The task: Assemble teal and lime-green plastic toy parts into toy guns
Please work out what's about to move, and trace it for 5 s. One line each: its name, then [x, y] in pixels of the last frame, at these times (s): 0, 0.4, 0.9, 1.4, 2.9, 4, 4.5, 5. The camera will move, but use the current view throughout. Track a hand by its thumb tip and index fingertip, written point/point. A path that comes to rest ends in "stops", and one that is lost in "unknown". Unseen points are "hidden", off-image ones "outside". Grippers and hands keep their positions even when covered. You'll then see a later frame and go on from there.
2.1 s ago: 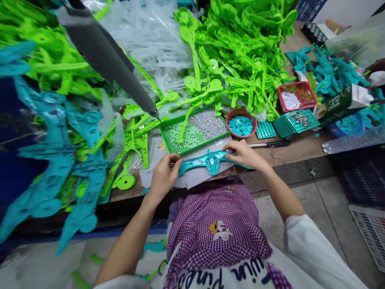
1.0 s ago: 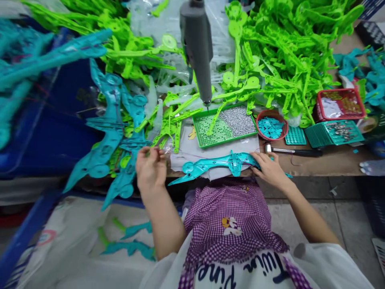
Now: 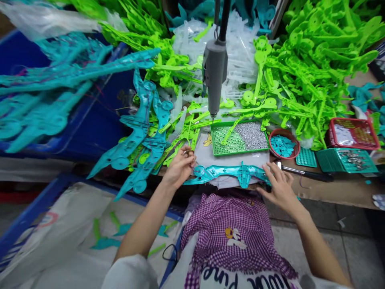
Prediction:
left hand: [195, 156]/[190, 148] [197, 171]/[197, 151] [190, 145]/[188, 146] [188, 141]/[191, 139] [202, 158]/[199, 161] [183, 170]/[186, 170] [176, 101]/[170, 80] [180, 100]/[179, 88]
right hand: [258, 185]/[260, 165] [201, 168]/[201, 177] [210, 166]/[208, 164] [224, 170]/[222, 156] [210, 171]/[214, 169] [225, 158]/[227, 164] [217, 171]/[212, 164] [221, 174]/[216, 172]

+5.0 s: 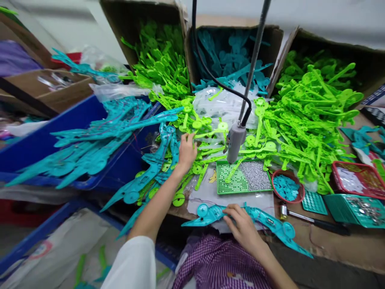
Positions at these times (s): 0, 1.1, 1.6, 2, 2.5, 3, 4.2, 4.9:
lime-green plastic toy arm: [202, 177] [202, 177] [202, 177] [202, 177] [202, 177] [202, 177] [175, 179] [222, 201]
left hand: [194, 143]/[194, 134] [174, 169]/[171, 165] [178, 173]/[178, 169] [192, 151]/[189, 146] [199, 152]/[191, 141] [178, 148]/[177, 146] [182, 197]/[183, 197] [202, 184]/[201, 175]
right hand: [225, 217]/[220, 214] [212, 208]/[210, 212] [212, 210]/[210, 214] [206, 216]/[204, 220] [210, 218]/[209, 222] [213, 215]/[210, 220] [192, 181]/[189, 179] [231, 215]/[229, 213]

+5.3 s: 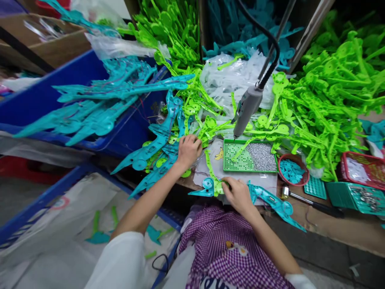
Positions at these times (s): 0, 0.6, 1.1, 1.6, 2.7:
lime-green plastic toy arm: [212, 174] [213, 171] [216, 169] [217, 166] [210, 170]
left hand: [201, 145]/[201, 146] [205, 198]/[206, 195] [210, 178]/[213, 179] [206, 193]/[209, 192] [209, 194]/[205, 190]
right hand: [225, 185]/[221, 183] [218, 180]/[217, 181] [221, 176]/[220, 177] [222, 174]/[222, 175] [214, 179]/[214, 178]

